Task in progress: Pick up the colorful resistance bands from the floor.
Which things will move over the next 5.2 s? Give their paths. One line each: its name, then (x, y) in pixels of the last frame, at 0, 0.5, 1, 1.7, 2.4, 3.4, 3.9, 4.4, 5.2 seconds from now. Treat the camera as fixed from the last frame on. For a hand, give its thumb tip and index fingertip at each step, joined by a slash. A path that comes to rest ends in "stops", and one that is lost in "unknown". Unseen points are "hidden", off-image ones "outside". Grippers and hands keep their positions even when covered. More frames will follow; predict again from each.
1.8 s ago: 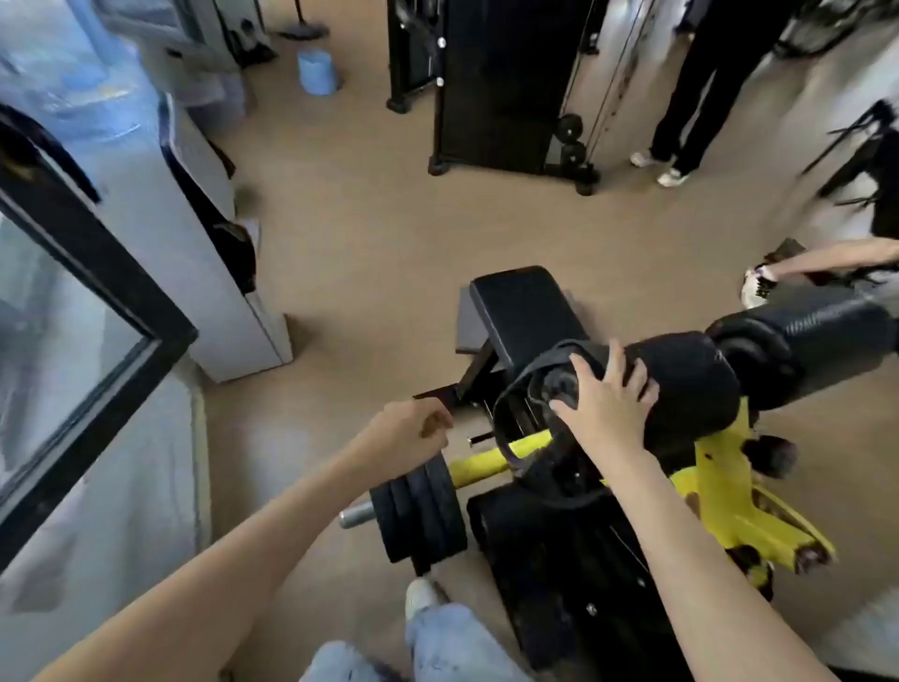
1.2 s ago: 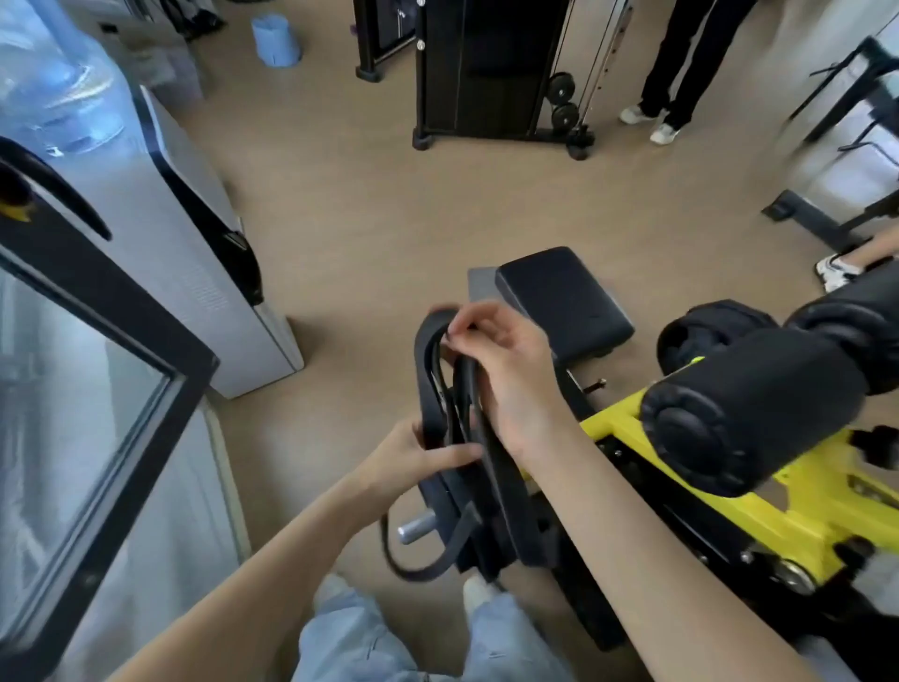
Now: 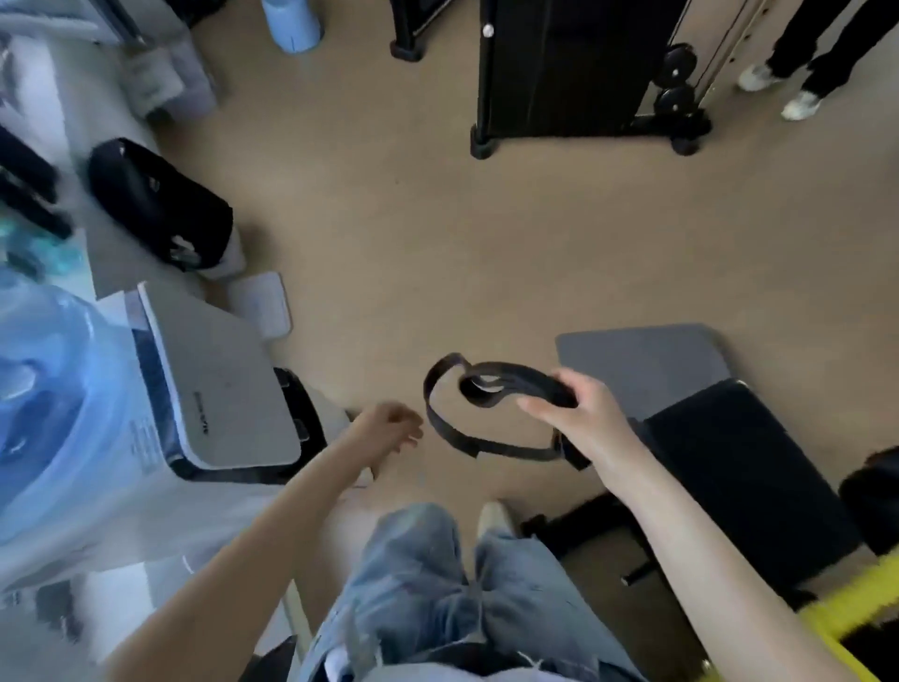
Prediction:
black resistance band: (499, 397) (388, 86) outside outside (322, 110) stops
left hand: (414, 425)/(419, 431) (317, 126)/(330, 125) outside outside outside outside outside outside outside
right hand: (515, 397)/(523, 400) (404, 92)/(409, 79) outside outside outside outside outside outside outside

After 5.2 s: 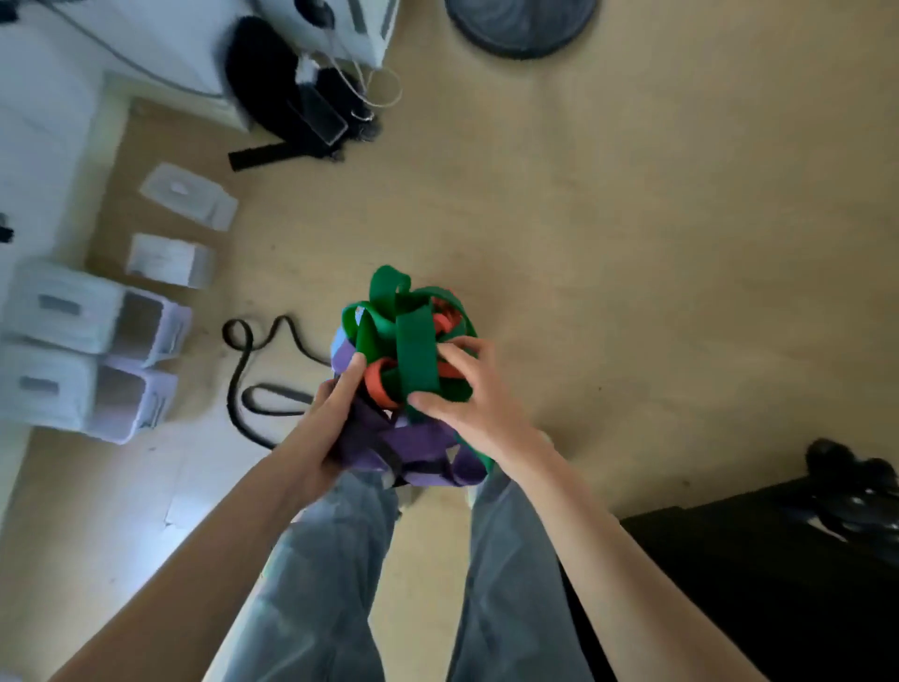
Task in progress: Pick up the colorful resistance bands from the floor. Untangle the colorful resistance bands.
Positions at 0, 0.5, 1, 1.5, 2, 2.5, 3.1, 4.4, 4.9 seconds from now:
black resistance band: (264, 382) (264, 382) (264, 382) (264, 382) (264, 382) (264, 382) (264, 382) (281, 418) (204, 404)
purple band tangled with a black band: (393, 436) (38, 459) (87, 387) (219, 382) (247, 383) (248, 370) (214, 367) (289, 353) (246, 351)
green and orange band bundle: (407, 345) (61, 384) (75, 306) (233, 316) (231, 306) (249, 311) (281, 287) stops
left hand: (366, 356)/(387, 378) outside (3, 372)/outside (184, 369)/(173, 368) (206, 369)/(196, 369) (206, 360)/(194, 365) (161, 363)/(160, 352) (292, 390)/(284, 399) (139, 412)/(125, 406)
right hand: (407, 398)/(422, 351) outside outside/(9, 311) (180, 319)/(198, 300) (190, 308)/(186, 289) (228, 322)/(227, 319) (188, 349)/(165, 344) (264, 357)/(247, 366) (190, 334)/(168, 346)

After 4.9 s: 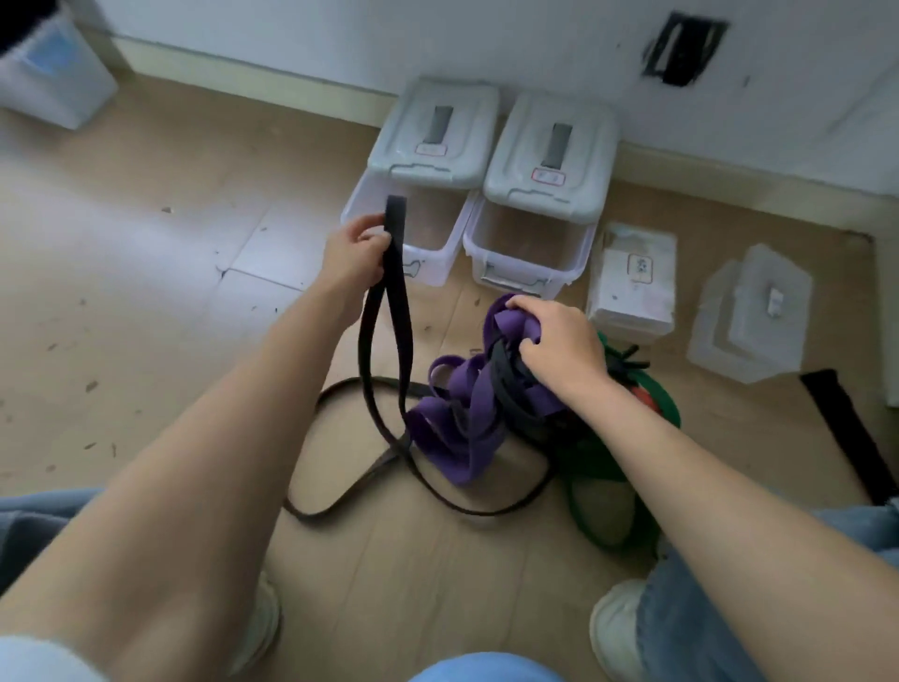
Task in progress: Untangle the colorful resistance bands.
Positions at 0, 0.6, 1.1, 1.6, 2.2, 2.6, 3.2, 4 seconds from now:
black resistance band: (386, 366) (459, 255) (388, 387) (453, 325) (428, 275) (288, 288) (329, 284) (344, 340)
purple band tangled with a black band: (485, 394) (507, 383) (507, 383) (507, 383) (507, 383) (507, 383) (479, 376) (489, 383)
left hand: (384, 247)/(396, 227) (488, 342)/(508, 357) (444, 320)/(432, 335) (457, 406)/(450, 365) (364, 307)/(364, 272) (264, 223)/(261, 213) (362, 312)/(324, 331) (390, 335)/(401, 307)
right hand: (531, 332)/(508, 293) (471, 82)/(481, 77) (440, 365)/(482, 253) (449, 230)/(440, 227) (503, 228)/(501, 204) (297, 351)/(322, 344) (348, 370)/(368, 328) (436, 350)/(432, 324)

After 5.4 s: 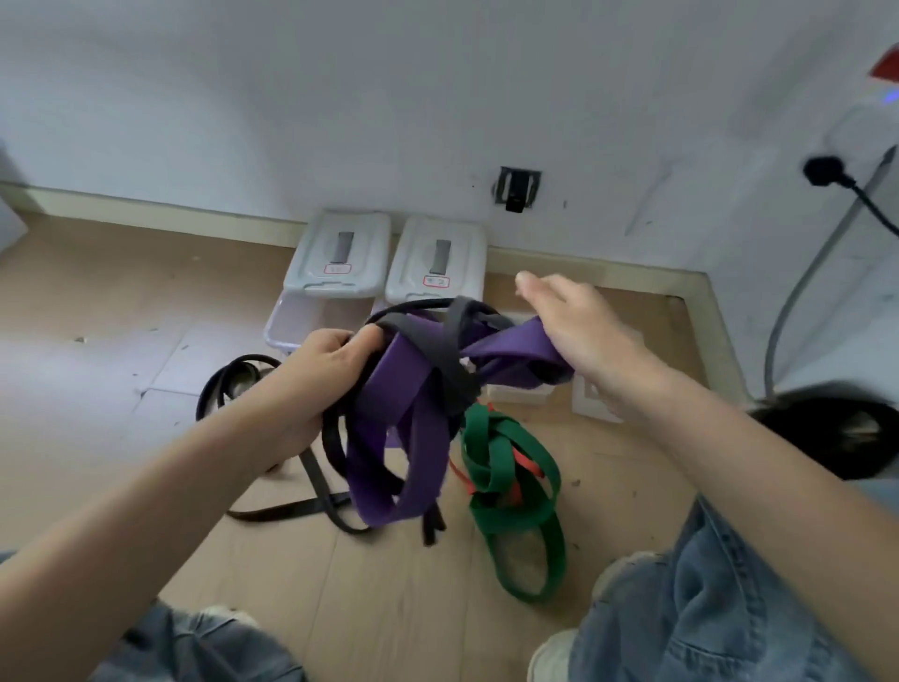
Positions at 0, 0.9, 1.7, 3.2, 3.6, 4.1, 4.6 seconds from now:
purple band tangled with a black band: (428, 387) (458, 364) (343, 418) (424, 432) (448, 406) (428, 410) (365, 400)
left hand: (389, 330)/(398, 367) (383, 354)/(406, 354) (333, 254)/(341, 247) (366, 364)/(384, 328) (388, 408)/(381, 353) (409, 358)/(421, 369) (337, 339)/(343, 341)
right hand: (513, 271)/(505, 289) (511, 304)/(494, 293) (410, 444)/(416, 397) (423, 387)/(475, 368) (482, 351)/(504, 327) (502, 338)/(509, 325) (459, 378)/(448, 368)

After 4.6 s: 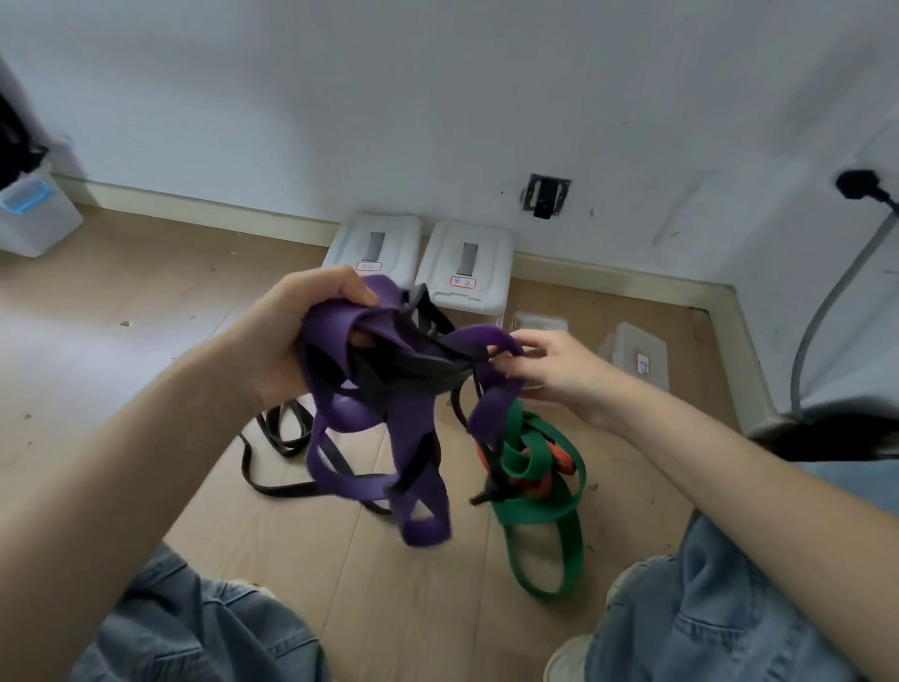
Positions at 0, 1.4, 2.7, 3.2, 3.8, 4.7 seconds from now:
purple band tangled with a black band: (400, 380) (409, 386) (413, 402) (447, 360) (436, 391) (415, 431)
left hand: (386, 313)/(391, 316) (375, 253)/(384, 278) (394, 291)/(408, 311) (386, 314)/(391, 331) (402, 302)/(429, 315) (426, 317)/(442, 308)
right hand: (489, 366)/(478, 357) (478, 354)/(500, 375) (477, 369)/(491, 339) (501, 370)/(499, 355) (437, 367)/(443, 312) (452, 381)/(454, 327)

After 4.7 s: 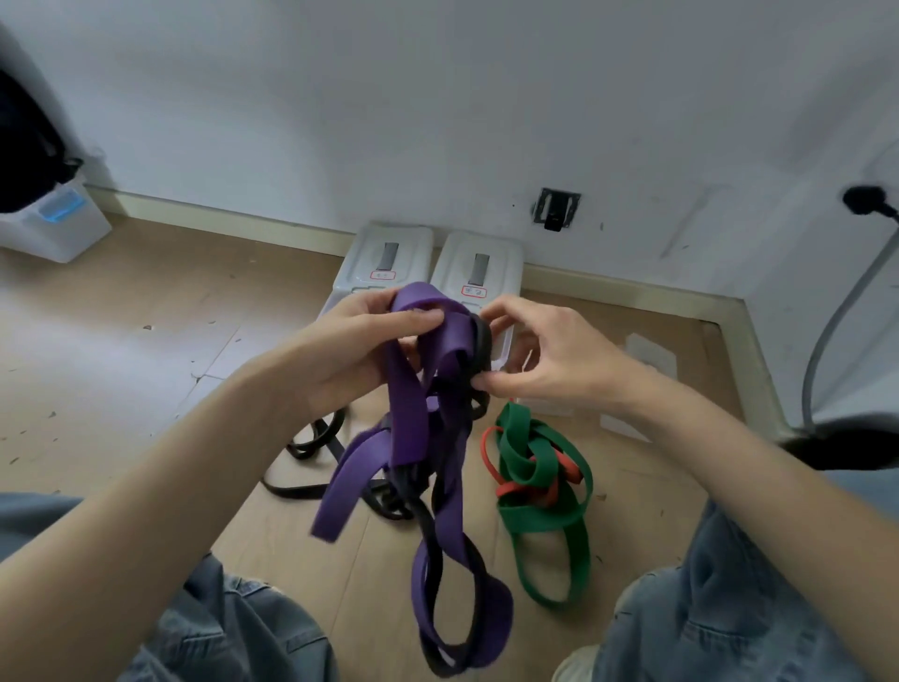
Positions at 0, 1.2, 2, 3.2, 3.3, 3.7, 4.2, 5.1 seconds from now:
purple band tangled with a black band: (428, 429) (418, 453) (441, 442) (476, 425) (482, 413) (494, 387) (431, 347) (489, 405)
left hand: (442, 321)/(456, 313) (485, 305)/(493, 341) (449, 383)/(455, 382) (481, 265)/(503, 295) (464, 253)/(476, 280) (483, 377)/(462, 328) (445, 271)/(436, 259) (519, 410)/(463, 302)
right hand: (465, 383)/(468, 332) (463, 394)/(456, 363) (512, 318)/(503, 293) (448, 393)/(445, 364) (471, 341)/(472, 332) (547, 241)/(551, 240) (521, 309)/(529, 316) (524, 272)/(516, 281)

